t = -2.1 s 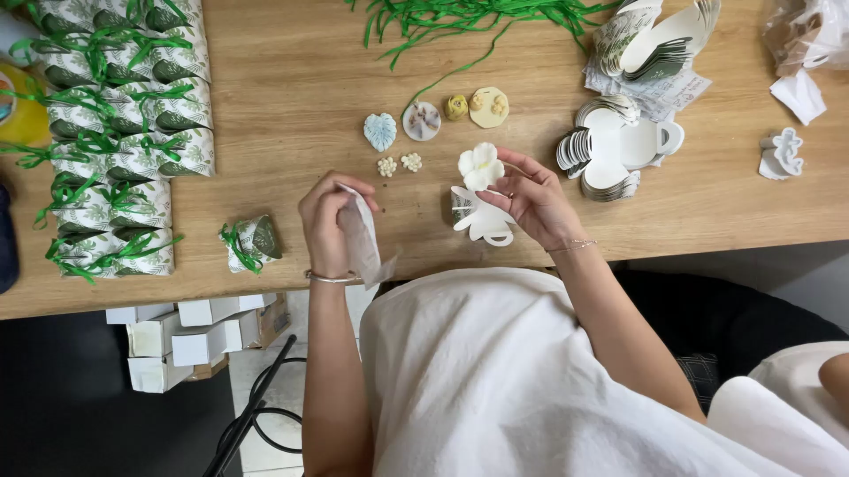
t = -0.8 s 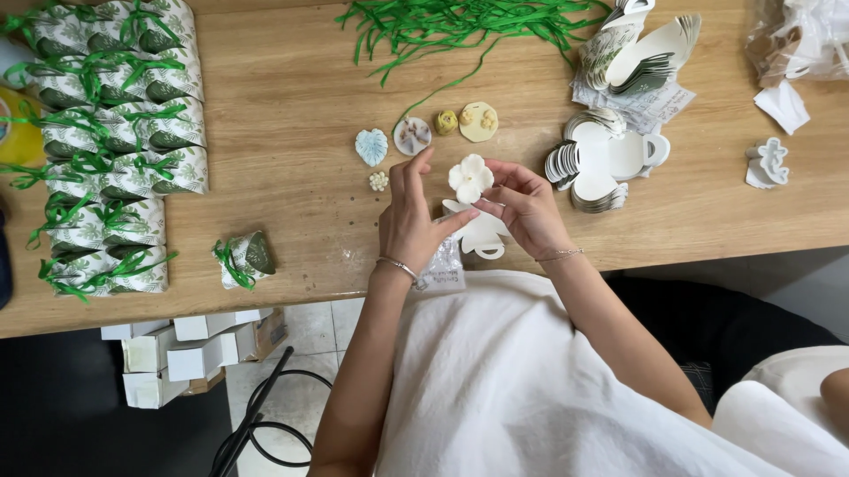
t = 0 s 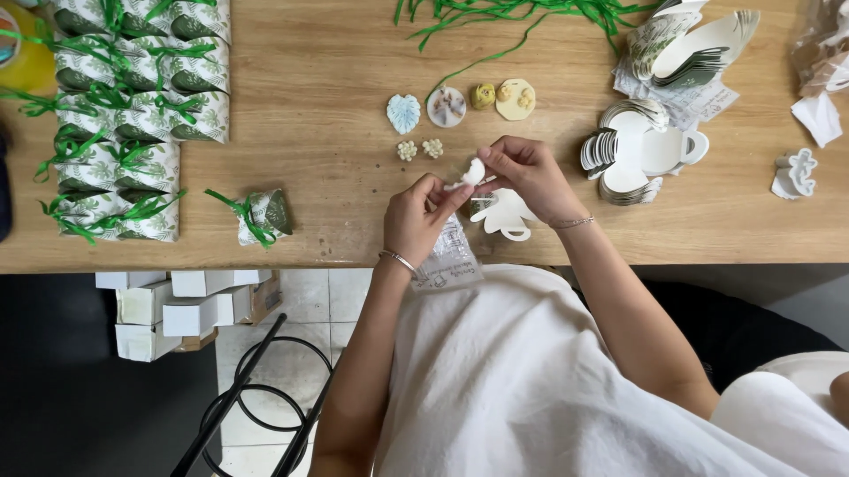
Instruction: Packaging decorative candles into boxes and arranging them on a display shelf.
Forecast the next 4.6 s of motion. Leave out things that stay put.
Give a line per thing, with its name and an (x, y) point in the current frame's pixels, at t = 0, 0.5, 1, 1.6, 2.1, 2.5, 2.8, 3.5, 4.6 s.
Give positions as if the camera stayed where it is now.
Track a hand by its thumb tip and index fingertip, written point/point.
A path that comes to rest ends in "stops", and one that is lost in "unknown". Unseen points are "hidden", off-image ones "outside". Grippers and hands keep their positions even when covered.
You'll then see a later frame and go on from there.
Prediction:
white flower-shaped candle: (474, 172) (451, 179) (461, 146) (463, 147) (464, 144) stops
printed translucent plastic bag: (448, 252) (432, 256) (403, 270) (377, 284) (509, 130) (590, 118) (624, 146) (680, 172) (709, 89)
curled stack of leaf-print box blanks: (687, 46) (687, 46) (687, 46) (687, 46) (687, 46) (687, 46) (687, 46) (687, 46) (682, 26)
left hand: (470, 192)/(446, 201) (446, 184)/(421, 210) (417, 200)/(406, 208) (377, 255)/(381, 233) (453, 139)/(434, 137) (518, 121)/(494, 118) (642, 136)/(586, 58) (706, 135)/(683, 134) (684, 59)/(696, 42)
right hand: (487, 152)/(481, 165) (476, 162)/(455, 173) (479, 157)/(475, 125) (471, 148)/(469, 128) (534, 162)/(504, 136) (592, 157)/(588, 138) (624, 188)/(614, 163) (701, 147)/(699, 147) (743, 86)/(745, 93)

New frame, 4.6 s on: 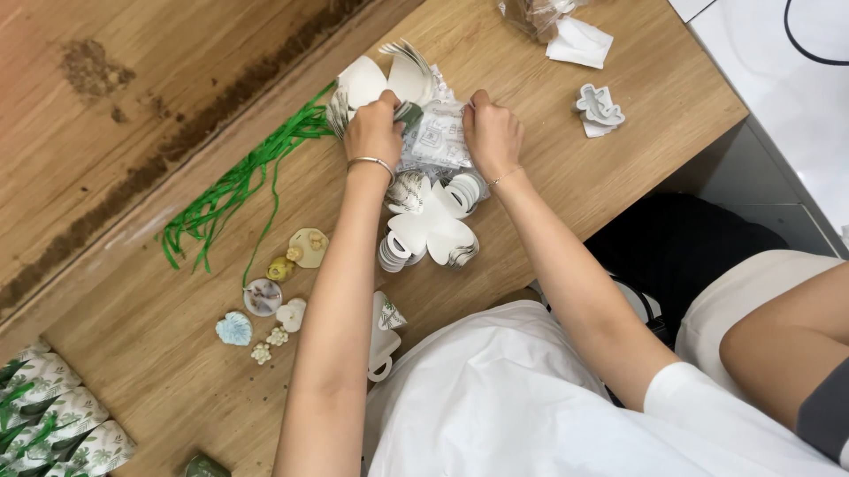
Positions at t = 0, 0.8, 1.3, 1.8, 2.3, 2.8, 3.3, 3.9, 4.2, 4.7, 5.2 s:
unfolded leaf-print paper box: (383, 334) (383, 334) (373, 329) (366, 316) (531, 201) (445, 210) (425, 230) (433, 204) (431, 203) (441, 199) (406, 236)
curled stack of leaf-print box blanks: (382, 90) (400, 115) (396, 125) stops
left hand: (398, 126)/(395, 107) (433, 173)/(417, 129) (363, 345)/(323, 308) (314, 366)/(309, 362) (428, 296)/(412, 275) (415, 232)/(400, 180) (403, 225)/(402, 180) (416, 246)/(400, 188) (412, 263)/(387, 199) (309, 393)/(264, 377) outside
right hand: (466, 105)/(475, 107) (498, 96)/(501, 93) (387, 314)/(384, 307) (355, 419)/(328, 356) (507, 267)/(490, 227) (428, 248)/(420, 213) (421, 268)/(403, 235) (437, 239)/(413, 210) (430, 242)/(410, 207) (438, 265)/(417, 203) (400, 265)/(381, 231)

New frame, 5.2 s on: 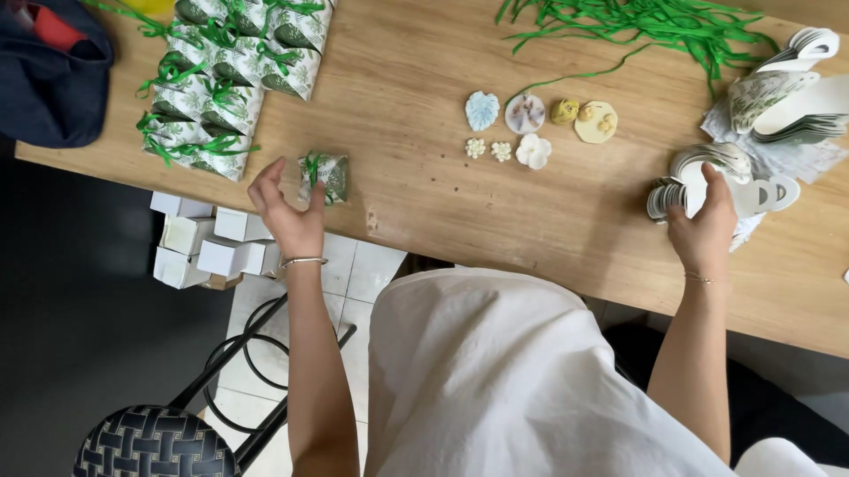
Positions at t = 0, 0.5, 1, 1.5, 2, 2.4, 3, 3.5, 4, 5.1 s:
leaf-print paper gift box: (325, 178) (343, 180) (533, 208) (537, 217) (546, 210) (551, 230) (553, 235) (542, 219) (550, 238) (552, 203)
green ribbon: (312, 171) (331, 177) (539, 212) (539, 219) (555, 204) (564, 199) (563, 199) (552, 192) (550, 194) (627, 103)
left hand: (321, 185)/(283, 161) (345, 195)/(325, 169) (517, 232)/(536, 196) (523, 237)/(542, 198) (541, 232)/(539, 196) (564, 233)/(542, 214) (560, 251)/(550, 222) (548, 236)/(532, 203) (557, 241)/(535, 217) (587, 174)/(578, 99)
right hand: (675, 203)/(707, 166) (543, 211)/(537, 188) (566, 228)/(566, 202) (555, 220)/(557, 212) (602, 216)/(641, 183) (564, 225)/(572, 221) (559, 226)/(567, 225) (552, 216)/(562, 213) (565, 223)/(572, 217) (727, 30)/(726, 22)

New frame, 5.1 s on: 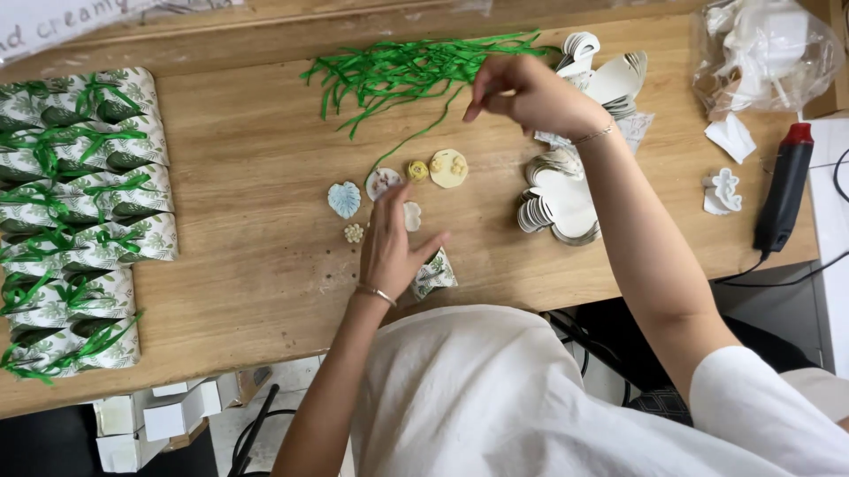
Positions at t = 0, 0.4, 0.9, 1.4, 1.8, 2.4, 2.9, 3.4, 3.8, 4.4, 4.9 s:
leaf-print paper gift box: (434, 272) (434, 272) (434, 272) (430, 275) (435, 274) (445, 263) (444, 267) (451, 249) (454, 245) (446, 256) (448, 253)
green ribbon: (455, 161) (464, 120) hidden hidden hidden hidden hidden hidden hidden hidden hidden
left hand: (447, 235)/(407, 179) (428, 137)/(425, 149) (370, 82)/(358, 76) (434, 308)/(416, 251) (444, 294)/(427, 244) (452, 285)/(445, 231) (431, 295)/(418, 257) (445, 279)/(428, 239) (450, 277)/(432, 228) (445, 269)/(424, 257) (442, 279)/(429, 270)
right hand: (492, 91)/(487, 85) (501, 104)/(493, 88) (517, 63)/(518, 42) (432, 280)/(428, 250) (427, 279)/(438, 242) (460, 247)/(458, 237) (496, 231)/(494, 226) (463, 242)/(465, 239) (456, 251)/(459, 251) (462, 252)/(455, 253) (456, 256)/(450, 244)

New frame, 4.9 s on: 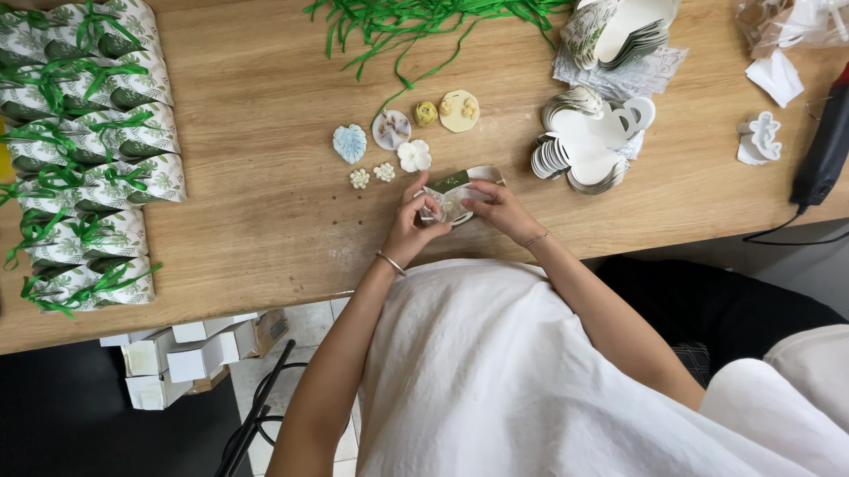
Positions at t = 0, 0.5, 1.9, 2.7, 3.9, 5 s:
leaf-print paper gift box: (455, 196) (448, 199) (470, 220) stops
printed translucent plastic bag: (454, 204) (443, 209) (481, 150) (466, 185) (460, 144) (364, 184)
small cream flower-shaped candle: hidden hidden (458, 158) (443, 178) (432, 140) (515, 135)
left hand: (449, 226)/(435, 217) (436, 221)/(425, 173) (447, 138)/(460, 121) (456, 183)/(452, 142) (411, 143)/(402, 119) (333, 179)/(321, 176)
right hand: (465, 204)/(459, 192) (448, 234)/(439, 187) (522, 134)/(520, 128) (523, 138)/(502, 151) (482, 175)/(471, 145) (515, 144)/(523, 97)

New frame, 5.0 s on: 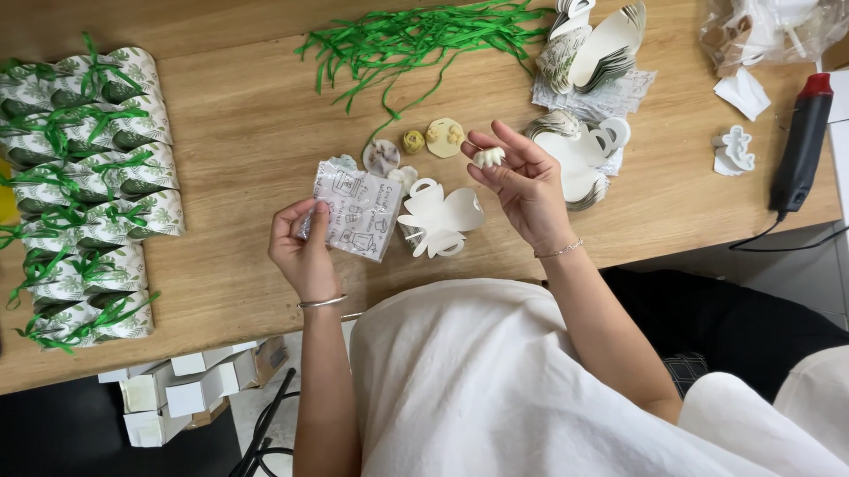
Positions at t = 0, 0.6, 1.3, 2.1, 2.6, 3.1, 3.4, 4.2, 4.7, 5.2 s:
curled stack of leaf-print box blanks: (592, 49) (592, 49) (592, 49) (592, 49) (592, 49) (592, 49) (592, 49) (607, 35) (604, 52) (629, 31)
printed translucent plastic bag: (353, 209) (372, 263) (400, 297) (422, 218) (431, 199) (486, 211) (541, 227) (650, 88) (621, 91) (652, 77)
small cream flower-shaped candle: (488, 158) (498, 142) (441, 165) hidden hidden (433, 172) (433, 172) (433, 172) (433, 172) hidden
left hand: (322, 206)/(311, 203) (357, 220)/(357, 203) (416, 249)/(401, 239) (415, 179)/(385, 154) (396, 184)/(381, 179) (466, 189)/(411, 153) (540, 198)/(532, 190) (613, 68)/(602, 60) (607, 96)/(605, 79) (503, 147)/(471, 109)
right hand: (491, 166)/(496, 122) (504, 152)/(491, 114) (440, 176)/(448, 158) (438, 181)/(426, 173) (460, 167)/(466, 155) (496, 207)/(495, 204) (564, 210)/(560, 203) (683, 90)/(690, 91) (633, 84)/(653, 76) (665, 125)/(674, 112)

